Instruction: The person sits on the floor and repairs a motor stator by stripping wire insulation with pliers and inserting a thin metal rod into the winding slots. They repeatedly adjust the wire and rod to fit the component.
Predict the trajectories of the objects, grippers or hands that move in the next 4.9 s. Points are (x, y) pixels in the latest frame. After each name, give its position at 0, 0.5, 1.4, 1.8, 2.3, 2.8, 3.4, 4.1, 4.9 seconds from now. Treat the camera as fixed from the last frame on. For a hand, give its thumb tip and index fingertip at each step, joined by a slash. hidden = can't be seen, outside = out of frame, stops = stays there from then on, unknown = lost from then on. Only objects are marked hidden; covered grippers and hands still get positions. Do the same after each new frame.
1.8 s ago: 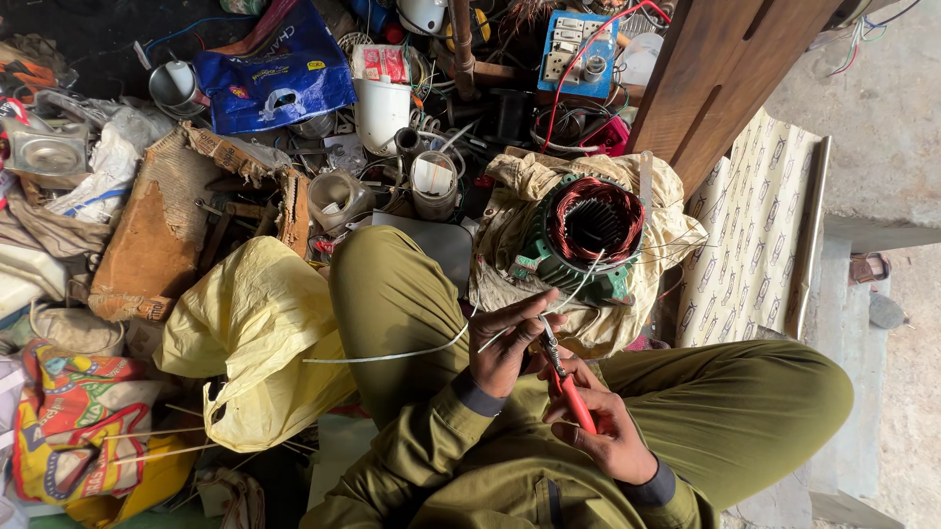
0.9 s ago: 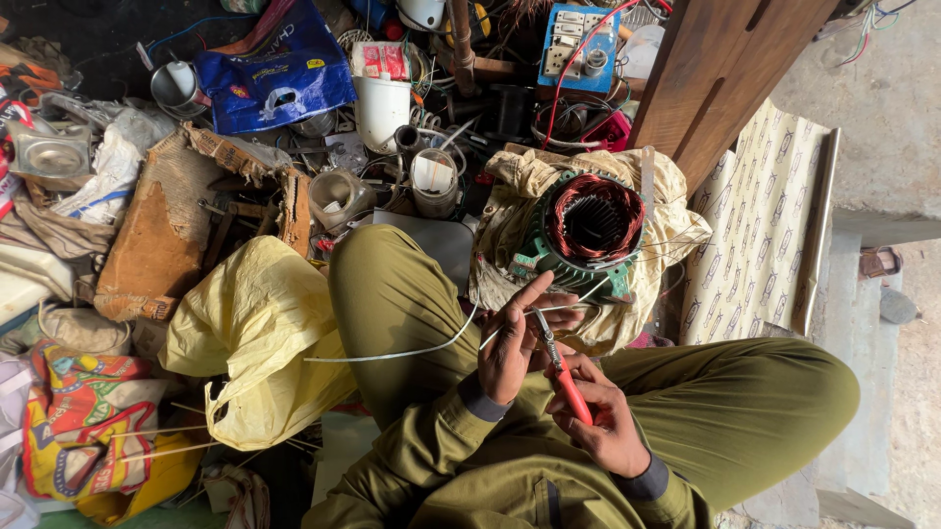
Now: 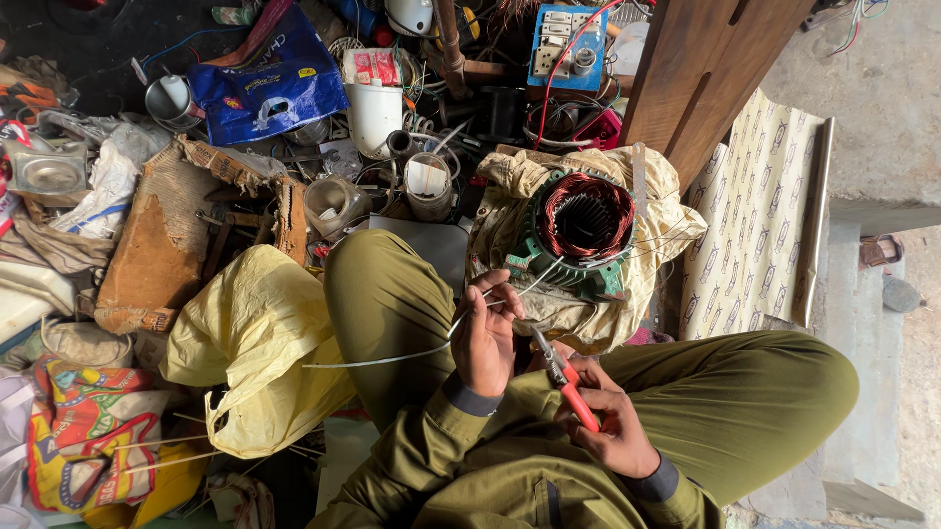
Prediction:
red-handled pliers: (563, 381) (573, 365) (577, 332) (610, 350) (633, 264) (657, 271) stops
short thin white wire sleeve: (509, 298) (489, 311) (497, 318) (492, 321) (536, 366) (577, 353) (730, 251) (795, 169) (798, 178)
left hand: (466, 291)/(503, 277) (485, 295)/(522, 299) (467, 282)/(502, 297) (462, 285)/(494, 300) (550, 327)/(550, 364) (587, 361)/(570, 354) (663, 201)/(659, 185) (706, 207)/(709, 188) (717, 222)/(721, 200)
right hand: (573, 427)/(562, 416) (571, 411)/(565, 400) (595, 357)/(574, 327) (623, 376)/(623, 365) (622, 294)/(633, 264) (583, 360)/(587, 353) (720, 253)/(726, 237) (768, 179)/(869, 121) (780, 181)/(880, 128)

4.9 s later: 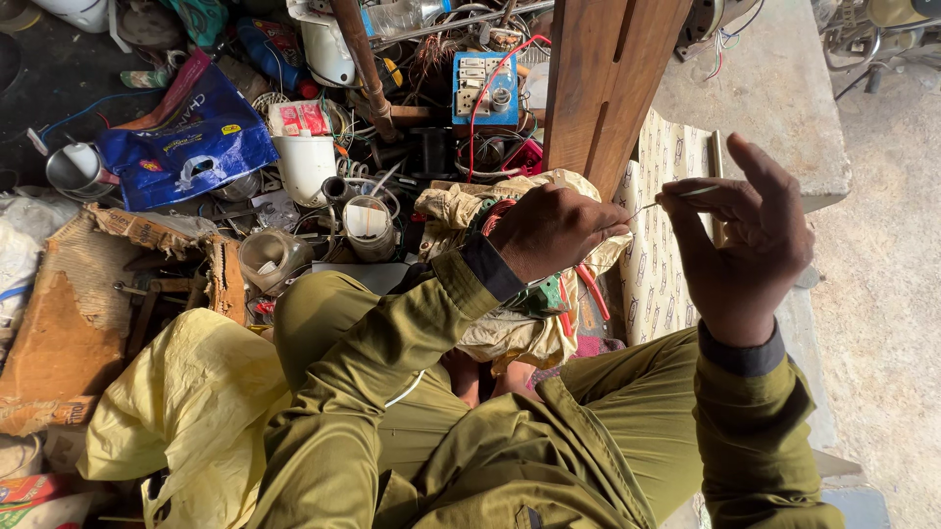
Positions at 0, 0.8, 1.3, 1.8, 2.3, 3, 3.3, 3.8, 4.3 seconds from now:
short thin white wire sleeve: (679, 195) (675, 198) (670, 194) (671, 181) (652, 185) (604, 224) (577, 241) (569, 250) (570, 260)
left hand: (626, 238)/(627, 219) (623, 239)/(625, 222) (623, 233)/(623, 221) (627, 228)/(623, 215) (614, 233)/(611, 218) (581, 253)/(578, 240) (568, 245)/(571, 233) (600, 233)/(599, 221) (574, 183)/(578, 177)
right hand: (667, 199)/(729, 150) (668, 199)/(726, 151) (661, 196)/(722, 142) (657, 196)/(725, 134) (635, 204)/(680, 139) (600, 227)/(627, 178) (582, 245)/(597, 199) (567, 258)/(582, 228) (580, 262)/(593, 231)

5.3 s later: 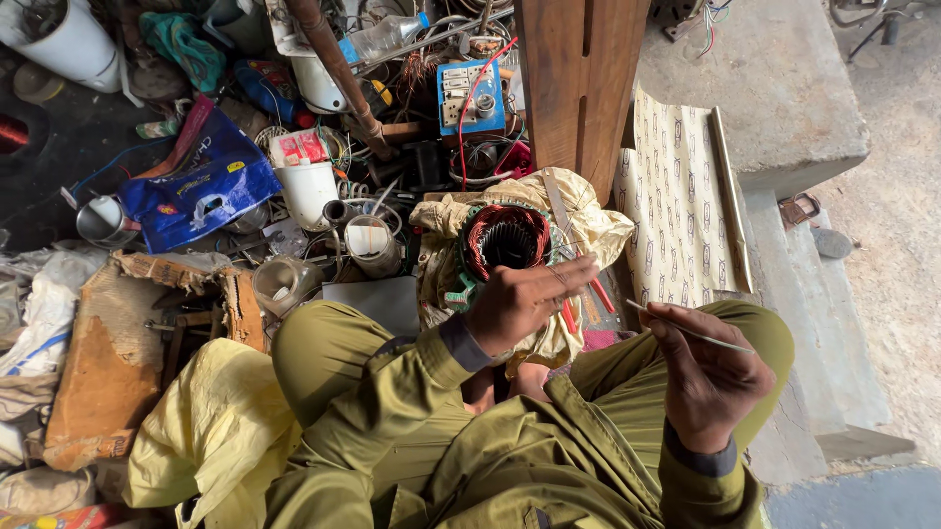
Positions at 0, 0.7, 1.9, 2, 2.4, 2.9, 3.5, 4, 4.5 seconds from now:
short thin white wire sleeve: (688, 329) (688, 359) (689, 373) (688, 370) (688, 375) (683, 368) (573, 263) (544, 280) (537, 287)
left hand: (560, 293)/(597, 271) (571, 303)/(610, 272) (571, 306)/(611, 273) (571, 308)/(611, 275) (573, 307)/(611, 274) (573, 307)/(613, 273) (569, 316)/(594, 308) (571, 368)/(591, 364) (525, 302)/(524, 281)
right hand: (661, 324)/(674, 310) (659, 332)/(683, 328) (662, 337)/(687, 341) (658, 336)/(686, 340) (662, 338)/(687, 344) (656, 333)/(681, 336) (604, 283)/(626, 266) (561, 270)/(570, 252) (557, 279)/(555, 265)

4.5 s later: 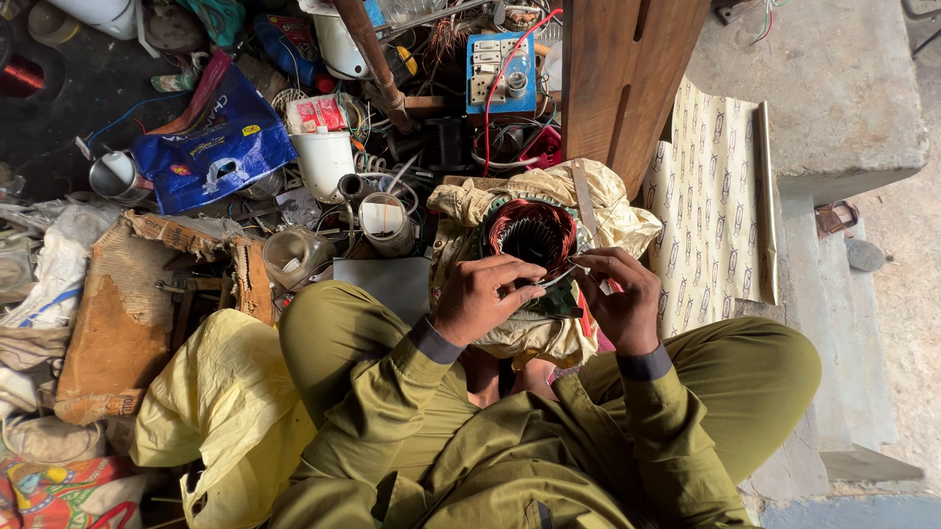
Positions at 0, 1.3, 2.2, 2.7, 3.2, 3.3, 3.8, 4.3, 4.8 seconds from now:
red-handled pliers: (585, 303) (585, 303) (585, 303) (585, 303) (585, 303) (585, 303) (585, 303) (585, 303) (605, 274)
short thin white wire sleeve: (556, 278) (558, 268) (551, 266) (554, 272) (664, 331) (712, 340) (623, 313) (582, 347) (563, 313)
left hand: (543, 292)/(544, 270) (545, 283)/(542, 270) (534, 278)/(535, 266) (543, 290)/(539, 279) (544, 262)/(549, 233) (558, 270)/(568, 233) (480, 227)/(481, 215) (567, 377)/(543, 334) (550, 323)/(558, 320)
right hand: (577, 270)/(577, 257) (573, 266)/(574, 251) (571, 266)/(565, 248) (566, 276)/(563, 264) (660, 319)/(668, 321) (708, 324)/(721, 329) (633, 316)/(635, 307) (599, 317)/(596, 306) (570, 301)/(599, 261)

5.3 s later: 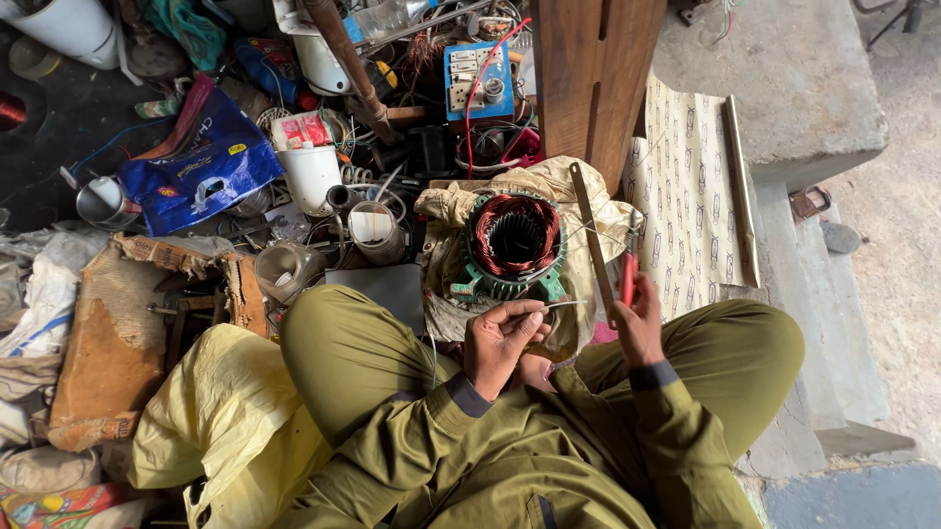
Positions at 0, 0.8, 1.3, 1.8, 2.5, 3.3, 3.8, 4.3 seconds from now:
red-handled pliers: (629, 272) (566, 353) (568, 354) (567, 354) (605, 318) (601, 278) stops
short thin white wire sleeve: (553, 306) (544, 313) (545, 313) (545, 313) (542, 311) (547, 348) (584, 338) (682, 343)
left hand: (536, 317)/(542, 306) (533, 323)/(532, 316) (535, 325)/(534, 321) (535, 326)/(534, 320) (521, 312)/(532, 297) (563, 357)/(560, 348) (543, 331)/(529, 302) (602, 290)/(621, 274)
right hand: (611, 303)/(623, 275) (574, 393)/(579, 389) (574, 398)/(580, 390) (571, 399)/(577, 391) (589, 358)/(591, 337) (552, 361)/(559, 345) (576, 335)/(579, 327) (668, 329)/(686, 331)

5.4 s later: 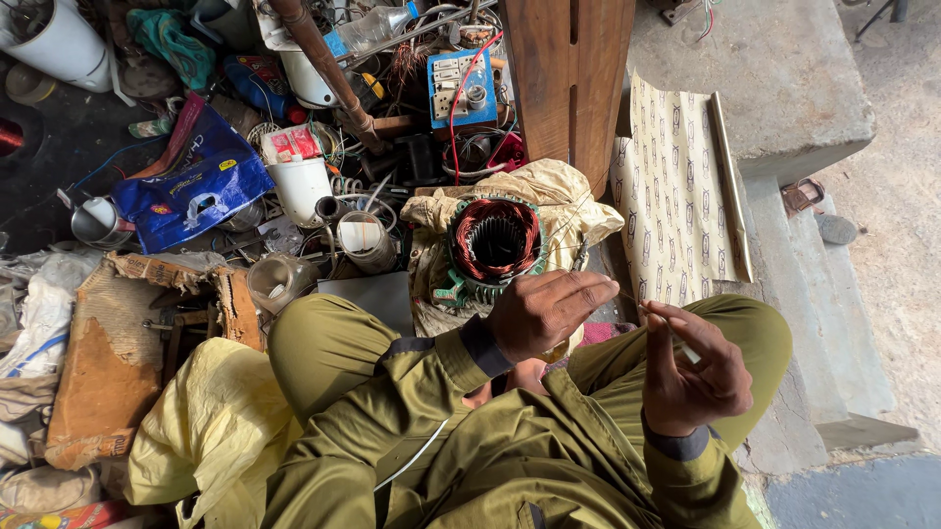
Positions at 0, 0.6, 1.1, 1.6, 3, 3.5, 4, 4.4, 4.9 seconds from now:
short thin white wire sleeve: (666, 332) (619, 282) (546, 270) (540, 282) (524, 266) (527, 269) (523, 271) stops
left hand: (594, 303)/(615, 284) (586, 300)/(604, 288) (465, 218)/(461, 199) (497, 276)/(495, 256) (516, 270)/(518, 252) (525, 281)/(525, 266) (511, 282)/(511, 270) (508, 289)/(511, 271) (500, 287)/(514, 272)
right hand: (656, 317)/(687, 318) (618, 284)/(690, 248) (554, 261)/(594, 215) (561, 273)/(586, 239) (544, 265)/(528, 247) (543, 270)/(523, 249) (535, 272)/(531, 255) stops

